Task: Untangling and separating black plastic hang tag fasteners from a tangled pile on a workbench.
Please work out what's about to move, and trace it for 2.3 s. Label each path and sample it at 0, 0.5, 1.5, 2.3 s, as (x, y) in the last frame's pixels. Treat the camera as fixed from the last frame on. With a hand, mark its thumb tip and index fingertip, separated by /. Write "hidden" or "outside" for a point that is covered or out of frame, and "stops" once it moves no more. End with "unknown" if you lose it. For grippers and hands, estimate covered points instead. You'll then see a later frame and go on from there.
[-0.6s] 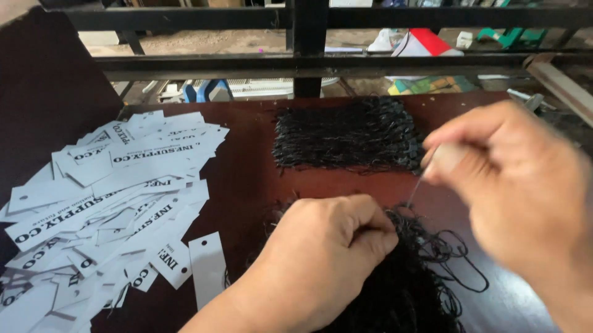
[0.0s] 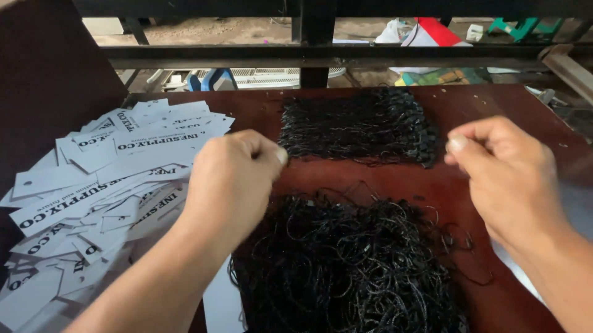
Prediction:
black hang tag fastener: (367, 159) (355, 133) hidden hidden
left hand: (275, 153)/(278, 175) (276, 132)/(279, 141) (314, 203)/(305, 211) (298, 207)/(289, 208)
right hand: (456, 142)/(451, 138) (434, 130)/(430, 133) (384, 207)/(380, 202) (389, 197)/(385, 196)

